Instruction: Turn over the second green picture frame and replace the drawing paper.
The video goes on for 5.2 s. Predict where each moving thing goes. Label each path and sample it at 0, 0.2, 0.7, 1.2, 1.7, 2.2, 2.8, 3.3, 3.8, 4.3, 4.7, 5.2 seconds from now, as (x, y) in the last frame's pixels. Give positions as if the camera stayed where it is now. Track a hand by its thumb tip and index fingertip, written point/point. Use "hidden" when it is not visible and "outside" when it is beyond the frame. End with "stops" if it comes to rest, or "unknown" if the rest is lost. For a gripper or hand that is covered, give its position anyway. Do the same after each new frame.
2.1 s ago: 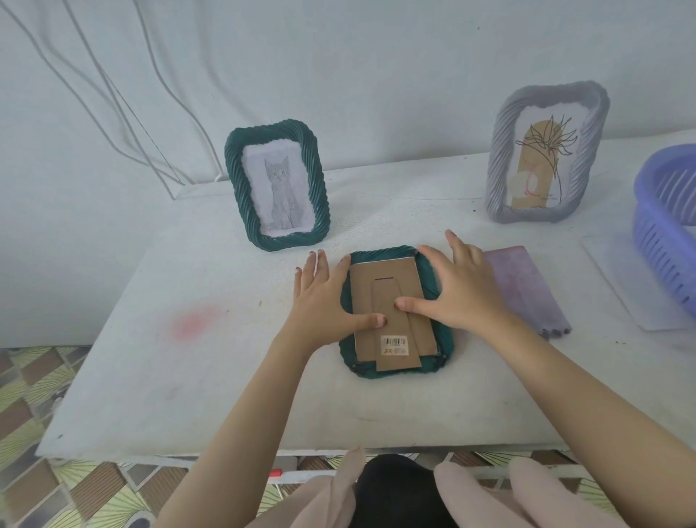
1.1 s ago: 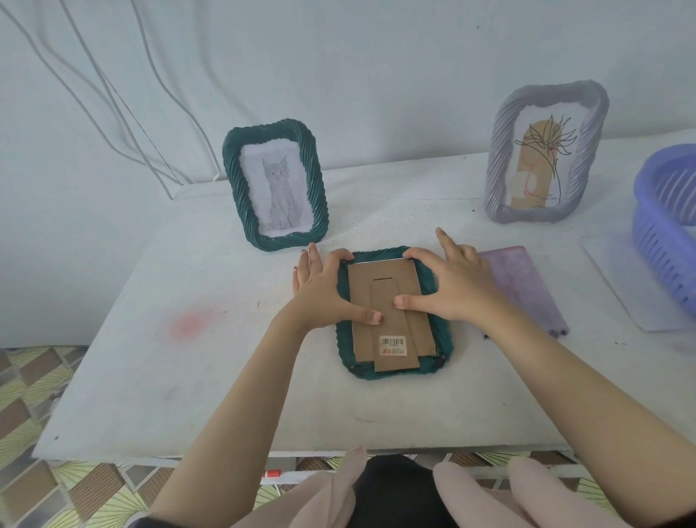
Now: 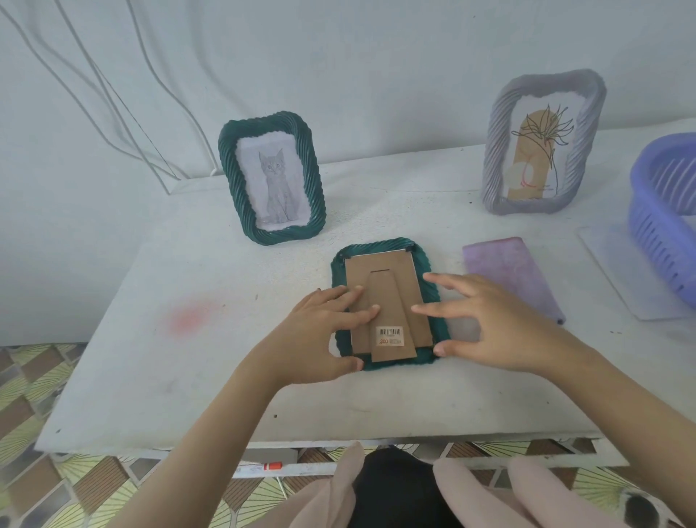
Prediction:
green picture frame: (388, 304) (388, 304) (388, 304) (386, 304) (388, 303) (385, 301) (350, 243) (393, 285) (397, 298) (399, 297) (394, 296) (392, 296)
purple cloth: (513, 278) (513, 278) (513, 278) (513, 278) (513, 278) (513, 278) (513, 278) (513, 278) (513, 278) (496, 251) (382, 302) (377, 276)
left hand: (367, 360)/(384, 300) (366, 355)/(386, 301) (367, 356)/(385, 304) (366, 351)/(379, 306) (363, 345)/(377, 302) (372, 330)/(373, 291) (342, 266)/(354, 231) (346, 304)/(351, 278) (367, 313)/(346, 276) (381, 347)/(351, 269) (381, 351)/(353, 270) (382, 352)/(355, 271)
right hand: (430, 347)/(408, 305) (426, 351)/(404, 310) (436, 361)/(432, 344) (424, 342)/(430, 338) (432, 338)/(420, 321) (433, 317)/(431, 279) (437, 280)/(419, 266) (437, 286)/(449, 247) (456, 282)/(456, 268) (504, 271)/(488, 235) (390, 339)/(381, 317) (378, 304)/(377, 271)

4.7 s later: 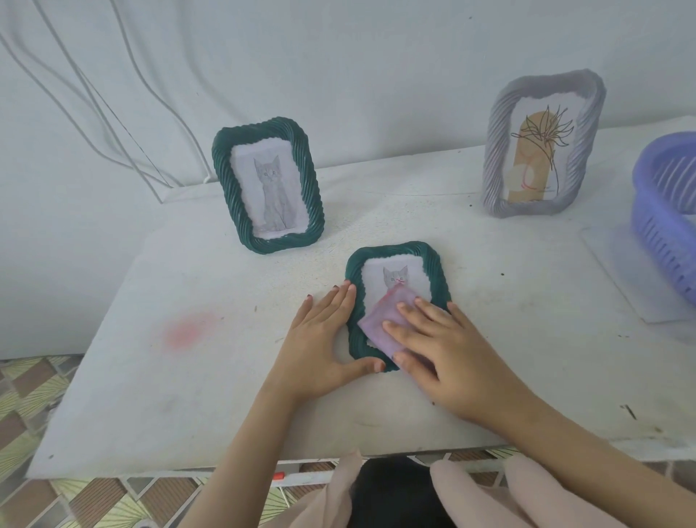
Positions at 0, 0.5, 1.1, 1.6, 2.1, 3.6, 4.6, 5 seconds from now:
green picture frame: (398, 305) (397, 305) (398, 307) (397, 306) (397, 307) (403, 306) (425, 276) (420, 259)
purple cloth: (391, 319) (387, 288) (392, 278) (412, 307) (404, 303) (273, 335) (259, 334) (259, 334)
left hand: (388, 363)/(355, 279) (388, 365)/(357, 280) (386, 364)/(356, 279) (386, 366)/(355, 280) (387, 365)/(354, 280) (251, 330)/(264, 298) (381, 305)/(396, 244) (376, 280)/(360, 190)
right hand: (396, 350)/(385, 327) (383, 314)/(379, 278) (384, 299)/(386, 264) (417, 320)/(399, 292) (404, 325)/(396, 312) (439, 310)/(433, 290) (469, 257)/(475, 217) (498, 212)/(486, 178)

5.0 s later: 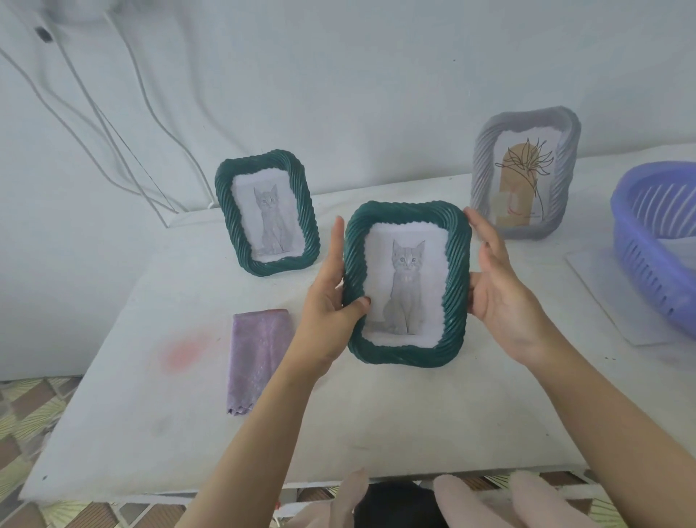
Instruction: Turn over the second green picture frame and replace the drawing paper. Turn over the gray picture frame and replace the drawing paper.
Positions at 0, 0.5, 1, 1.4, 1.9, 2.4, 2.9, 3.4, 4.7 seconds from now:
green picture frame: (407, 283) (406, 216) (390, 180) (392, 188) stops
gray picture frame: (525, 173) (525, 173) (525, 173) (525, 173) (525, 173) (513, 192) (461, 294) (452, 312) (408, 356)
flower drawing paper: (523, 176) (523, 176) (523, 176) (523, 176) (523, 176) (512, 194) (458, 290) (444, 311) hidden
left hand: (365, 303)/(348, 219) (366, 245)/(349, 169) (357, 208)/(340, 140) (358, 211)/(349, 146) (468, 204)/(484, 146) (461, 210)/(472, 147) (415, 312)/(404, 246) (425, 269)/(416, 217) (342, 338)/(356, 313)
right hand: (477, 239)/(466, 207) (461, 174)/(455, 142) (436, 130)/(421, 117) (427, 158)/(430, 127) (559, 180)/(581, 142) (559, 206)/(567, 163) (506, 289)/(519, 246) (477, 299)/(533, 243) (456, 343)/(465, 299)

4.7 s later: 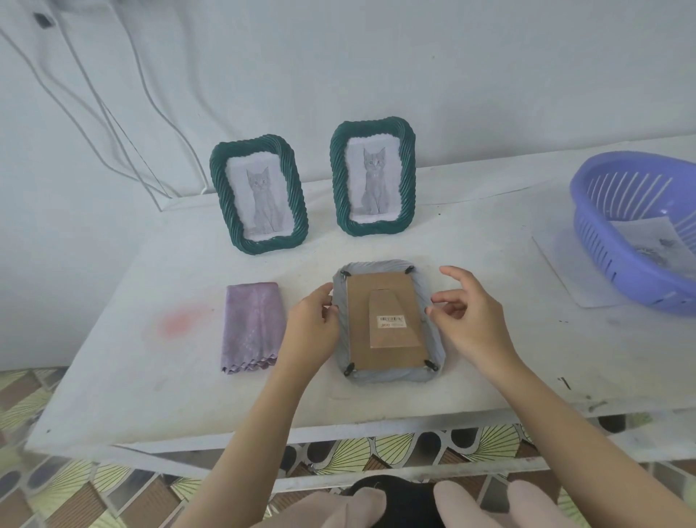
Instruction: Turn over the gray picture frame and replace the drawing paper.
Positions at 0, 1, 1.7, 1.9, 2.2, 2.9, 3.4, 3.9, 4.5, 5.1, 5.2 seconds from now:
brown cardboard backing with stand: (387, 321) (386, 322) (387, 323) (385, 318) (386, 316) (385, 317) (383, 318) (384, 315) (383, 310) (387, 306) (387, 306)
left hand: (327, 304)/(341, 283) (382, 338)/(347, 274) (385, 333)/(353, 260) (372, 328)/(352, 286) (372, 382)/(358, 350) (366, 375)/(363, 373) (371, 345)/(351, 312) (387, 357)/(353, 290) (387, 359)/(371, 300) (386, 359)/(377, 295) (387, 357)/(375, 294)
right hand: (430, 307)/(438, 269) (390, 324)/(405, 268) (388, 323)/(399, 257) (405, 337)/(405, 279) (438, 377)/(426, 342) (427, 370)/(420, 368) (416, 335)/(412, 300) (409, 322)/(412, 285) (415, 319)/(415, 284) (412, 315)/(406, 298) (411, 313)/(405, 297)

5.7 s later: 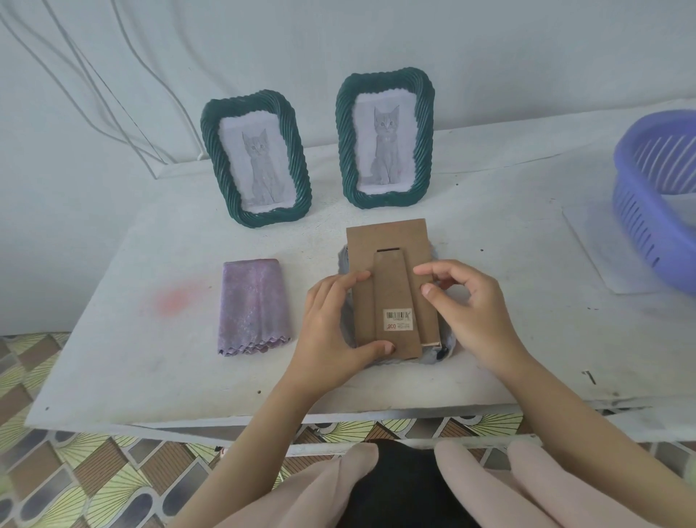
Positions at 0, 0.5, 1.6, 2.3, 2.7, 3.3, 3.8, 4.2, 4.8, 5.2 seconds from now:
brown cardboard backing with stand: (393, 288) (428, 262) (501, 260) stops
flower drawing paper: hidden (373, 300) (392, 295) (405, 266) (465, 242) (575, 208) (626, 243) (618, 250) (614, 261) (614, 261)
pencil sketch paper: (681, 209) (681, 209) (681, 209) (681, 209) (681, 209) (681, 209) (681, 209) (681, 209) (681, 209) outside
purple plastic basket: (658, 199) (658, 199) (658, 199) (658, 199) (658, 199) outside outside outside outside outside
left hand: (395, 344)/(372, 272) (401, 355)/(360, 257) (370, 316)/(356, 260) (374, 297)/(375, 269) (424, 265)/(436, 238) (552, 225)/(570, 192) (605, 249)/(604, 229) (608, 259)/(601, 236) (682, 217)/(685, 178) (686, 223)/(680, 185)
right hand: (423, 285)/(413, 269) (461, 261)/(459, 239) (427, 288)/(421, 266) (431, 276)/(429, 261) (553, 244)/(540, 228) outside outside outside/(673, 220) outside outside

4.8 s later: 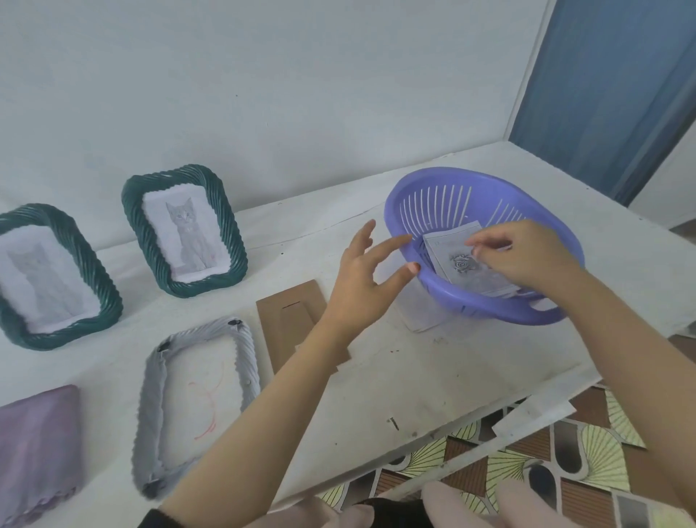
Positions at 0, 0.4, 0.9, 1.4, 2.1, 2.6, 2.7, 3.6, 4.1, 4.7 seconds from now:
pencil sketch paper: (465, 261) (464, 260) (470, 259) (458, 263) (427, 230) (309, 289) (284, 316) (202, 398) stops
left hand: (416, 263)/(412, 231) (422, 267)/(414, 236) (422, 265)/(414, 237) (422, 266)/(414, 237) (386, 225)/(393, 192) (282, 287)/(289, 262) (255, 309)/(263, 284) (165, 391)/(163, 365) (165, 397)/(165, 366) (156, 395)/(165, 372)
right hand: (476, 249)/(461, 243) (483, 296)/(487, 252) (495, 290)/(497, 254) (490, 289)/(487, 267) (461, 216)/(435, 214) (334, 289)/(323, 280) (318, 308)/(302, 299) (226, 381)/(221, 356) (227, 375)/(223, 349) (226, 377)/(223, 355)

